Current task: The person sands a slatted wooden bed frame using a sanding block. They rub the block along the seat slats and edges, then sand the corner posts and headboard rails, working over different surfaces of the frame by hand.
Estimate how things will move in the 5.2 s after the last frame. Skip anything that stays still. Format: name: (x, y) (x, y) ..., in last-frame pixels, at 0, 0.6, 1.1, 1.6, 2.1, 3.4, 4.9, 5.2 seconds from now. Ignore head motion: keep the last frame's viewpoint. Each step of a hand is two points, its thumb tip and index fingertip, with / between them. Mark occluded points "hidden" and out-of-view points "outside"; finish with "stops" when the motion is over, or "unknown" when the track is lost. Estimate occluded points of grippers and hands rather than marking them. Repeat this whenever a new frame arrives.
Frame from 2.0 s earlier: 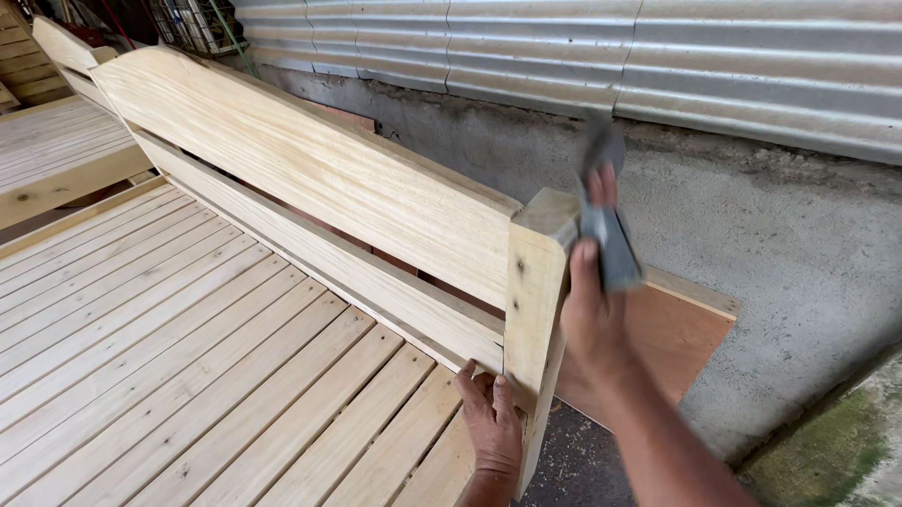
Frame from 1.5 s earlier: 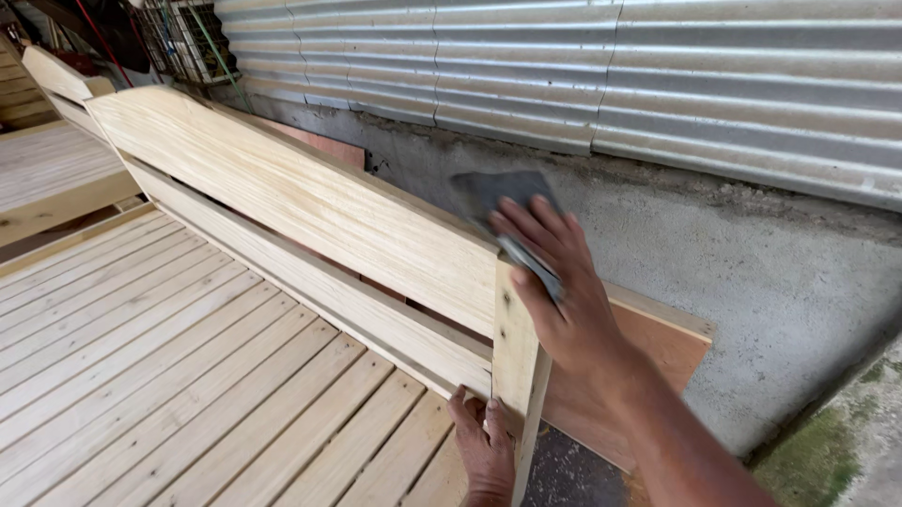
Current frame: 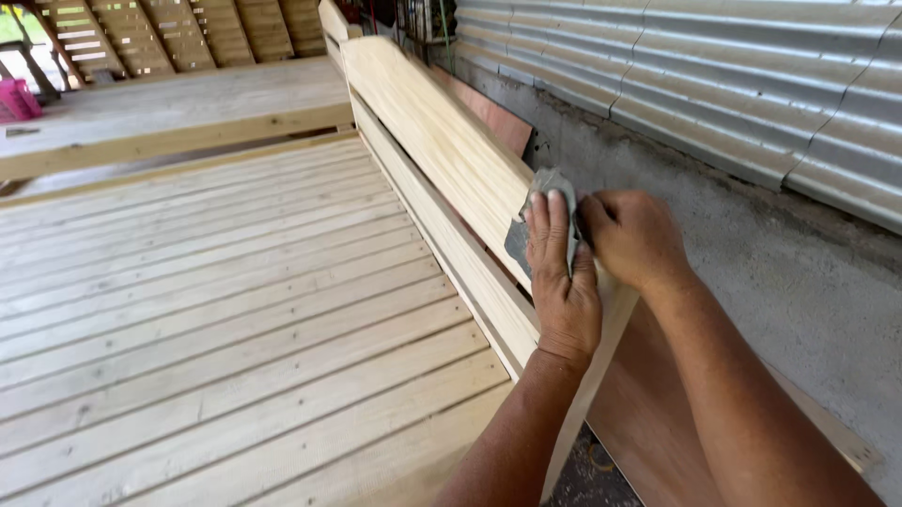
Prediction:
folded gray sandpaper: (543, 218) (551, 260) (521, 326) (522, 300) (517, 261) (513, 235) (501, 369) (493, 365)
left hand: (578, 254)/(556, 205) (574, 313)/(564, 266) (532, 332)/(536, 319) (540, 307)/(521, 277) (531, 282)/(516, 246) (531, 246)/(526, 224) (511, 362)/(522, 359) (500, 362)/(515, 371)
right hand: (578, 199)/(580, 213) (583, 194)/(578, 201) (555, 191)/(559, 208) (547, 186)/(552, 211) (545, 188)/(551, 216) (558, 180)/(552, 208) (550, 171)/(535, 206) (553, 173)/(540, 209)

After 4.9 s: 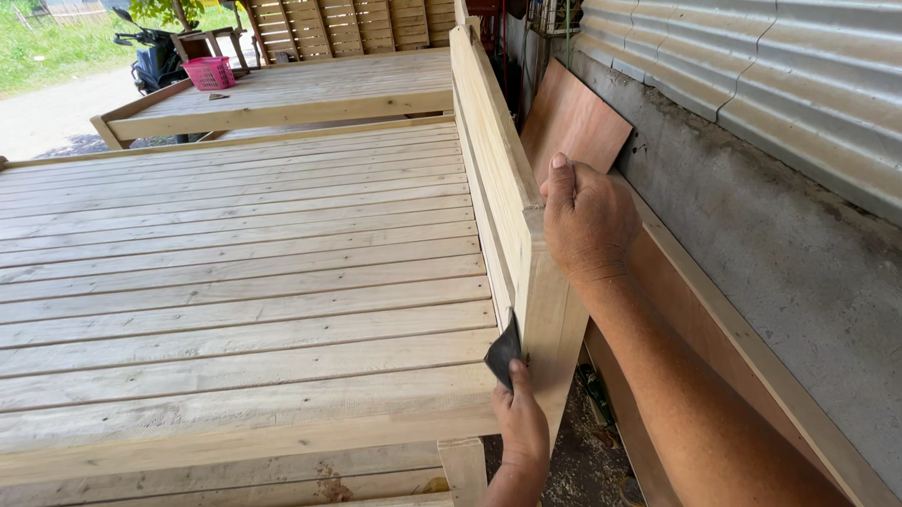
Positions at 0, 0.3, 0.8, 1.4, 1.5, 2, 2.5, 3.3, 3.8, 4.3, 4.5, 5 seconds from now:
folded gray sandpaper: (505, 352) (506, 349) (515, 366) (502, 356) (500, 358) (499, 370) (493, 367) (491, 364) (490, 376) (503, 405) (488, 322) (505, 328)
left hand: (512, 346)/(531, 350) (510, 347)/(529, 363) (518, 352)/(532, 359) (510, 351)/(527, 369) (509, 350)/(527, 368) (502, 358)/(519, 374) (498, 356)/(514, 374) (496, 361)/(516, 365) (500, 365)/(515, 358) (522, 382)/(486, 364) (541, 336)/(503, 314) (553, 343)/(520, 317)
right hand: (558, 158)/(549, 194) (560, 160)/(552, 197) (548, 207)/(543, 211) (551, 202)/(550, 209) (549, 203)/(549, 211) (535, 206)/(538, 218) (529, 205)/(534, 218) (524, 207)/(526, 217) (522, 205)/(528, 218) (525, 206)/(529, 217) (536, 206)/(531, 215) (547, 218)/(538, 217)

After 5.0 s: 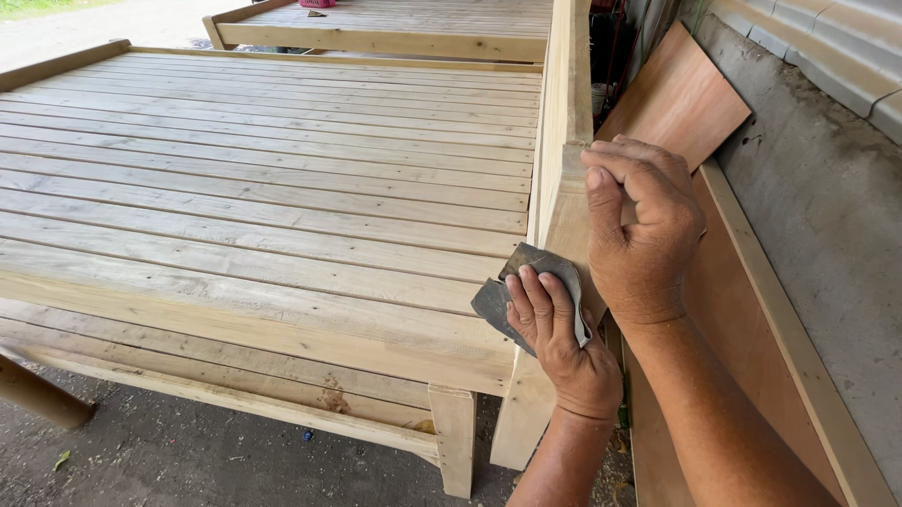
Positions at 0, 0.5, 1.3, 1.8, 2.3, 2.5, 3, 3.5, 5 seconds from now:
folded gray sandpaper: (528, 292) (532, 298) (518, 345) (523, 385) (519, 409) (520, 421) (505, 430) (509, 422) (500, 456)
left hand: (576, 321)/(548, 284) (569, 332)/(549, 290) (559, 384)/(536, 347) (546, 413)/(528, 380) (528, 419)/(520, 394) (528, 445)/(523, 419) (515, 432)/(520, 420) (516, 414)/(528, 414) (504, 442)/(503, 444)
right hand: (597, 166)/(589, 164) (604, 163)/(599, 156) (541, 374)/(519, 356) (555, 343)/(541, 334) (545, 354)/(533, 345) (539, 362)/(526, 351) (539, 380)/(523, 369) (532, 377)/(519, 363) (545, 408)/(530, 393)

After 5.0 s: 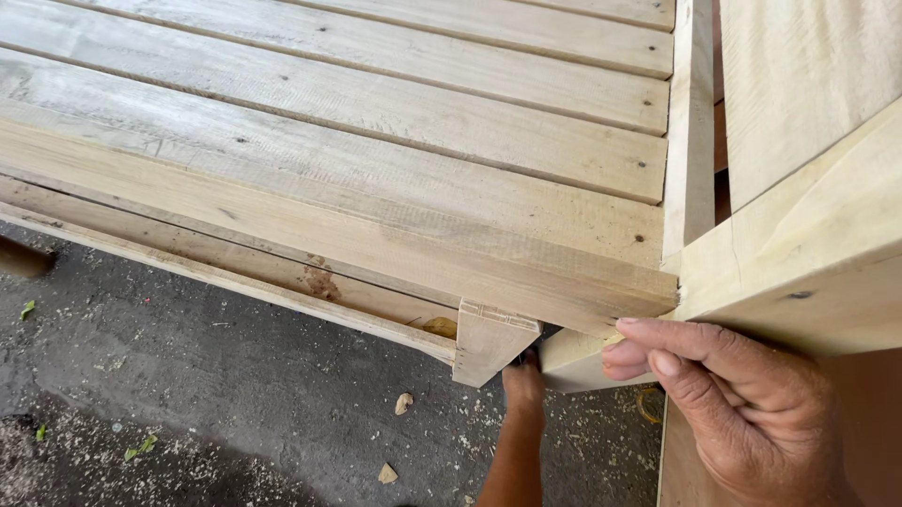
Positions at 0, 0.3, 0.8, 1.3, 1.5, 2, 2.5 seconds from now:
left hand: (531, 344)/(527, 343) (530, 338)/(529, 334) (524, 340)/(525, 334) (517, 346)/(526, 343) (527, 356)/(538, 361) (520, 350)/(517, 348) (519, 350)/(519, 349)

